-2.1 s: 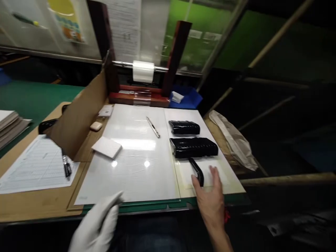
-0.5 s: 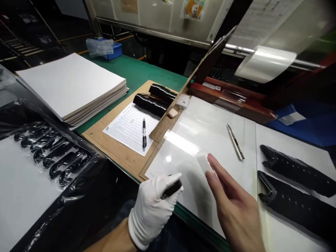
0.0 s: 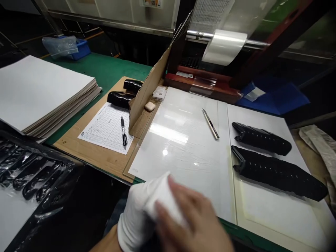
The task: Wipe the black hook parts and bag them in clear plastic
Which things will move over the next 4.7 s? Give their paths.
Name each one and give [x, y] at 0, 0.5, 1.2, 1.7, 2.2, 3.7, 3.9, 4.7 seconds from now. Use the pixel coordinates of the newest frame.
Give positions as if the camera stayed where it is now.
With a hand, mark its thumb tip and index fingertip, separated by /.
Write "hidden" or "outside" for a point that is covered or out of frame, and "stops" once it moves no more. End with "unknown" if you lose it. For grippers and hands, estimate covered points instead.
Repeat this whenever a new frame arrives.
black hook part: [148, 194] [146, 208] [149, 196] [149, 197] [148, 190] [162, 209] [161, 212] [155, 198]
white wiping pad: [167, 200] [157, 197] [169, 177] [167, 181] [165, 174] [170, 200] [170, 201] [174, 178]
right hand: [174, 201]/[168, 180] [156, 207]/[152, 190] [167, 197]/[157, 186] [169, 194]/[160, 181] [165, 193]/[153, 180] [180, 207]/[171, 190] [185, 210]/[170, 189] [177, 192]/[166, 177]

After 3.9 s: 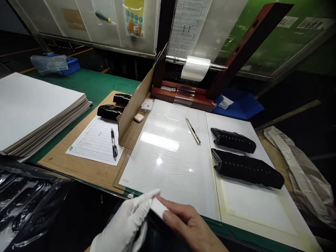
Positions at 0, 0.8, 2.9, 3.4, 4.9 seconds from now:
black hook part: [150, 218] [145, 208] hidden [134, 212] outside
white wiping pad: [159, 208] [164, 187] [138, 205] [147, 184] [144, 137]
left hand: [150, 193]/[153, 185] [149, 196]/[149, 218] [146, 200]/[149, 194] [141, 198]/[144, 183] unknown
right hand: [170, 211]/[158, 195] [166, 198]/[155, 184] [144, 209]/[132, 199] [148, 198]/[137, 183] unknown

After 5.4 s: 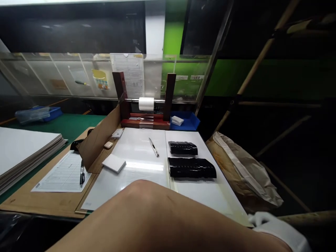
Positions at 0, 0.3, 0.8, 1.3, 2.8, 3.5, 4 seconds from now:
black hook part: [225, 219] [200, 210] [105, 189] [106, 194] [136, 173] stops
black hook part: [170, 167] [170, 167] [170, 167] [170, 167] [170, 167] [170, 167] [152, 182]

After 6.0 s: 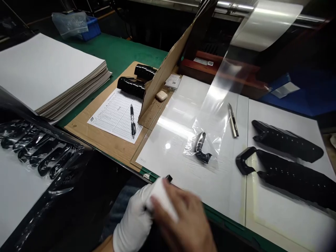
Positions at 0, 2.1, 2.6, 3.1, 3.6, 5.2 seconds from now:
black hook part: [166, 181] [158, 193] [166, 202] [172, 191] [168, 187] [174, 177]
white wiping pad: [163, 198] [169, 182] [176, 196] [186, 188] [191, 174] [164, 190]
left hand: [159, 197]/[163, 183] [161, 172]/[165, 169] [163, 178]/[167, 175] [167, 173]/[170, 169] [171, 175]/[171, 208] [167, 177]/[174, 184]
right hand: [172, 200]/[162, 187] [180, 194]/[174, 175] [194, 205]/[176, 186] [191, 199]/[182, 177] [193, 192]/[185, 174] [174, 206]/[164, 192]

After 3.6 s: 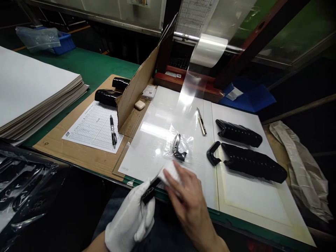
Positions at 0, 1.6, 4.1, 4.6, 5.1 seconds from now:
black hook part: [151, 190] [156, 179] hidden [330, 229] [213, 181]
white wiping pad: [170, 174] [146, 194] [147, 135] stops
left hand: [152, 178]/[153, 209] [147, 180]/[156, 186] unknown
right hand: [171, 189]/[161, 173] [154, 206]/[142, 193] [275, 231]/[287, 231] unknown

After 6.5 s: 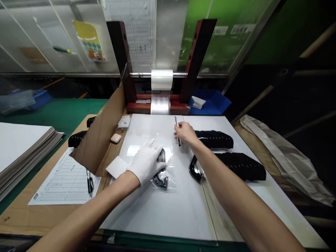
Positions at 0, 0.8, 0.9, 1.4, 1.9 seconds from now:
silver utility knife: [177, 131] [184, 122] [180, 122] [174, 125] [174, 125]
clear plastic film piece: [163, 165] [161, 162] [160, 161] [158, 160] [158, 169]
left hand: [164, 158]/[163, 145] [154, 126]/[153, 121] [154, 124]/[153, 120] [153, 129]/[152, 124] [155, 176]/[148, 181]
right hand: [172, 126]/[175, 125] [183, 121]/[180, 121] [179, 124]/[178, 122] [166, 132]/[167, 133] [172, 173]/[166, 179]

